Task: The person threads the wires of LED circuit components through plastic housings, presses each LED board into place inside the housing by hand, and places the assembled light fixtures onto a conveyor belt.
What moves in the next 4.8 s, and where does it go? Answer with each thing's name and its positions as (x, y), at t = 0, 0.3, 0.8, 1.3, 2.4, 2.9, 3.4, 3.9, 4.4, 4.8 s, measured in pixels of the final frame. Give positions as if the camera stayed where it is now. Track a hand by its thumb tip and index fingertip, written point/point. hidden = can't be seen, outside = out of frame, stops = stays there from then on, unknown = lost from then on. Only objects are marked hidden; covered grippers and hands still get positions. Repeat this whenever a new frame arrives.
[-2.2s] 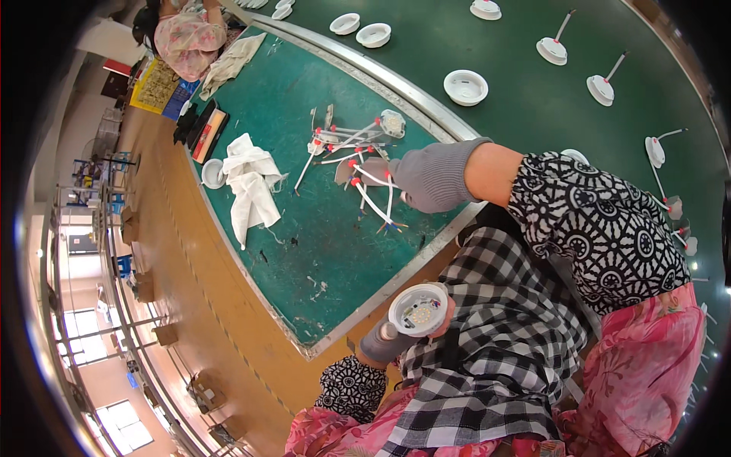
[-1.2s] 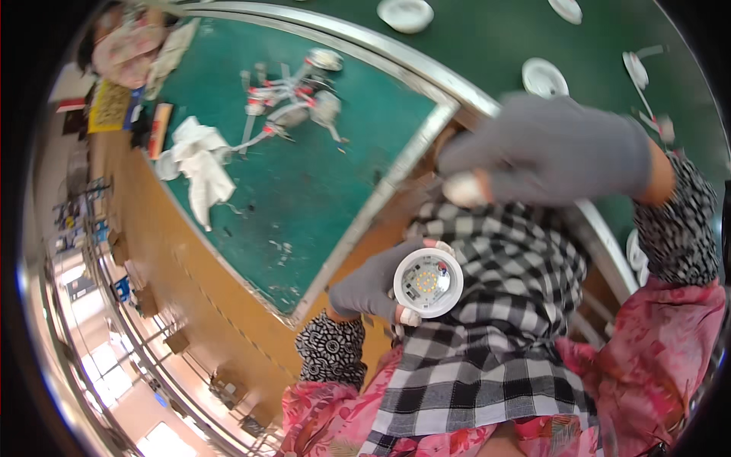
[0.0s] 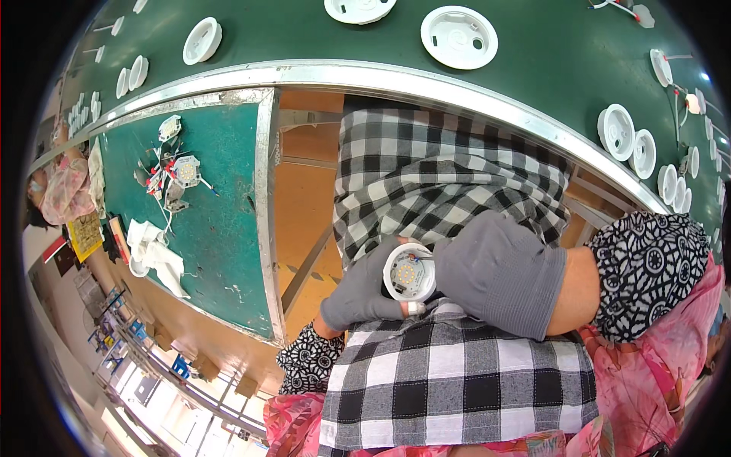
orange-handled scissors: (432, 259) (432, 259) (434, 265) (423, 260) (424, 261) (425, 262) (425, 270) (379, 223) (311, 154) (227, 234)
white light fixture with LED board: (410, 273) (411, 276) (414, 281) (407, 276) (406, 275) (412, 277) (414, 288) (405, 274) (366, 260) (285, 305)
left hand: (422, 313)/(416, 244) (420, 317)/(418, 248) (421, 319)/(423, 252) (420, 314)/(417, 249) (407, 313)/(415, 246) (424, 312)/(418, 251) (416, 322)/(426, 258) (419, 320)/(414, 244) (384, 305)/(361, 221) (330, 334)/(265, 264)
right hand: (471, 272)/(464, 258) (464, 259)/(466, 249) (468, 261)/(468, 252) (469, 268)/(466, 258) (459, 252)/(462, 244) (463, 264)/(467, 253) (452, 248)/(451, 243) (453, 245)/(447, 237) (366, 160)/(334, 151) (222, 211)/(216, 191)

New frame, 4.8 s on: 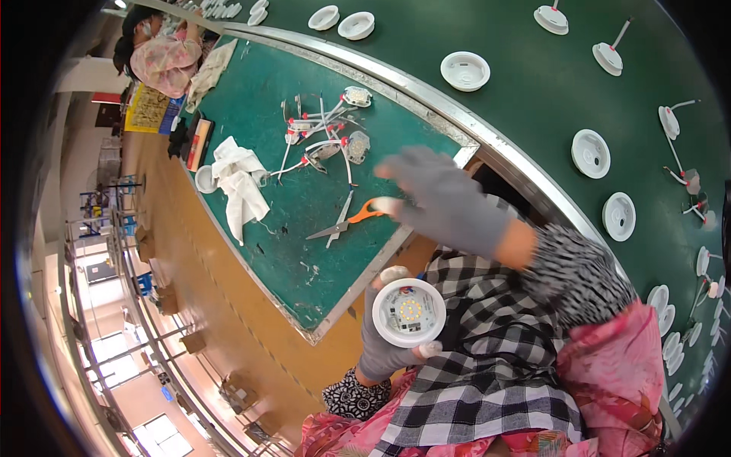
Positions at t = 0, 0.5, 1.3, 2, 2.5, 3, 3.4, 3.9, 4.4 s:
white light fixture with LED board: (409, 312) (481, 289) (492, 290) (503, 291) (503, 300) (506, 299) (513, 303) (566, 273) (660, 128)
left hand: (443, 349)/(402, 271) (467, 294)/(475, 259) (491, 287)/(493, 270) (500, 284)/(501, 277) (506, 292)/(505, 287) (511, 310)/(506, 279) (518, 327)/(519, 277) (556, 286)/(564, 245) (586, 242)/(586, 221)
right hand: (394, 208)/(394, 189) (499, 290)/(492, 276) (509, 303)/(503, 286) (527, 292)/(514, 295) (525, 302)/(519, 302) (523, 293)/(512, 292) (511, 305)/(501, 288) (588, 270)/(574, 242) (668, 136)/(669, 125)

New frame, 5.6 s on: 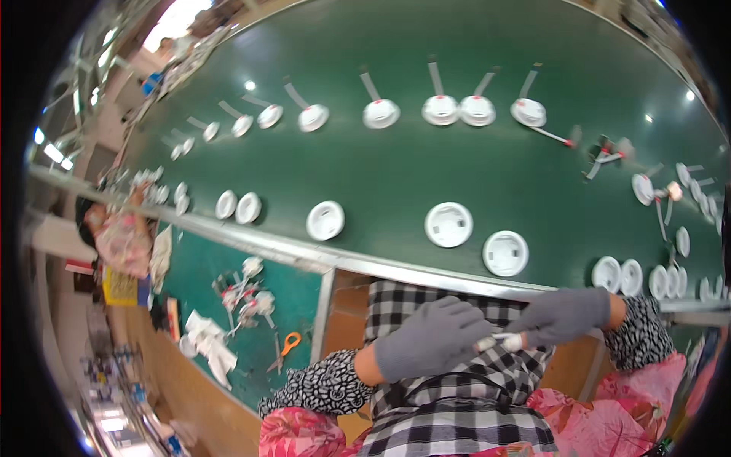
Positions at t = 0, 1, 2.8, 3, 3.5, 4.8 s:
round white plastic housing: (449, 224) (449, 224) (449, 224) (455, 232) (482, 292) (412, 311)
LED board with white wire: (508, 336) (483, 288) (581, 270) (571, 265) (521, 269) (507, 351)
left hand: (472, 343)/(480, 323) (435, 355)/(439, 343) (443, 272)/(444, 276) (448, 215)/(458, 202) (475, 306)/(472, 276) (433, 320)/(399, 291)
right hand: (513, 349)/(506, 346) (482, 353)/(485, 342) (581, 263)/(569, 268) (584, 258)/(574, 263) (522, 266)/(517, 254) (500, 349)/(500, 341)

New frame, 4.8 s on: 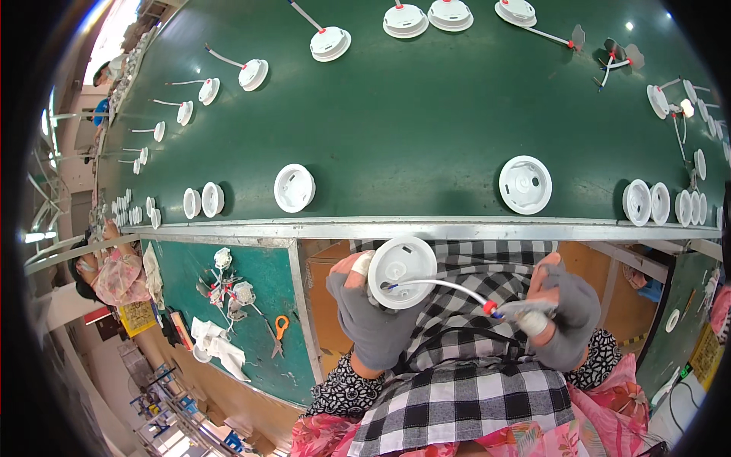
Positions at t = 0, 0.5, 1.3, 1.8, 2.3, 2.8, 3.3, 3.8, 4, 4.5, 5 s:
round white plastic housing: (402, 272) (401, 273) (422, 285) (436, 294) (435, 303) (433, 314) (434, 324) (431, 329) (442, 325) (479, 342) (483, 354)
LED board with white wire: (525, 308) (480, 298) (425, 283) (443, 292) (443, 305) (442, 314) (438, 328) (436, 332) (448, 325) hidden hidden
left hand: (429, 280)/(376, 255) (419, 274)/(371, 265) (449, 306)/(398, 263) (412, 312)/(412, 277) (416, 313)/(420, 299) (411, 319)/(412, 312) (414, 331)/(416, 317) (415, 327)/(416, 318) (419, 321)/(423, 312) (458, 350)/(462, 344) (458, 369)/(461, 363)
right hand: (517, 321)/(517, 309) (479, 316)/(480, 308) (448, 319)/(457, 239) (446, 331)/(449, 250) (442, 341)/(452, 261) (438, 349)/(452, 269) (443, 350)/(435, 280) (442, 335)/(438, 287) (453, 334)/(449, 280) (470, 365)/(465, 322) (471, 378)/(470, 345)

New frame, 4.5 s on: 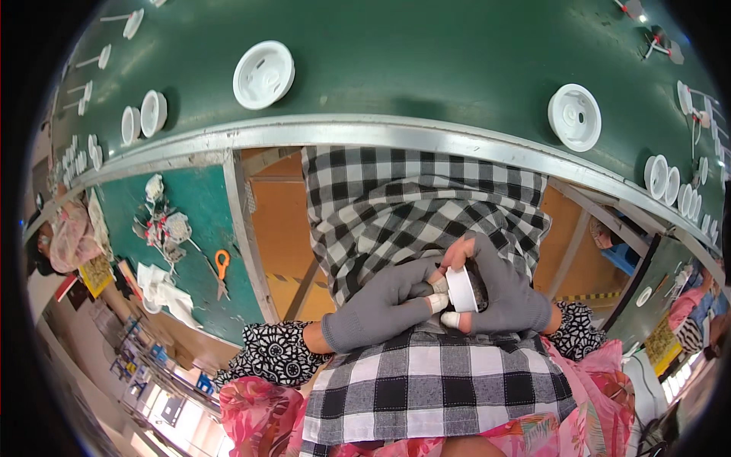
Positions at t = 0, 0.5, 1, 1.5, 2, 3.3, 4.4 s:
round white plastic housing: (465, 288) (466, 303) (459, 242) (433, 270) (427, 266) (421, 268) (414, 255)
LED board with white wire: hidden hidden hidden (433, 270) (426, 265) (419, 269) (414, 255)
left hand: (442, 299)/(445, 291) (439, 321)/(442, 312) (450, 292)/(441, 235) (433, 322)/(432, 224) (427, 320)/(426, 223) (422, 306)/(431, 226) (403, 246)/(416, 212)
right hand: (454, 317)/(450, 262) (455, 335)/(454, 293) (431, 281)/(447, 204) (461, 299)/(441, 272) (456, 311)/(436, 301) (443, 256)/(429, 252) (430, 249)/(423, 244)

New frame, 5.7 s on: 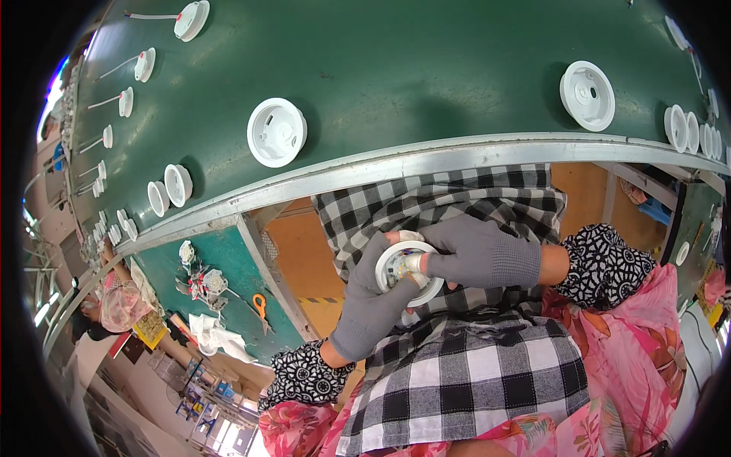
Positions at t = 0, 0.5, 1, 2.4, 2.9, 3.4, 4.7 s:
round white plastic housing: (409, 273) (415, 269) (425, 275) (433, 223) (390, 231) (422, 245) (378, 221)
LED board with white wire: (407, 271) (413, 267) (424, 274) hidden (388, 228) (422, 243) (378, 219)
left hand: (420, 274)/(413, 239) (424, 273)/(419, 236) (413, 264)/(416, 235) (409, 233)/(397, 183) (380, 251)/(351, 195) (411, 255)/(407, 210) (379, 230)/(364, 190)
right hand: (423, 260)/(421, 262) (425, 259)/(421, 254) (431, 259)/(423, 250) (435, 211)/(420, 185) (432, 245)/(412, 218) (455, 233)/(438, 219) (429, 243)/(423, 205)

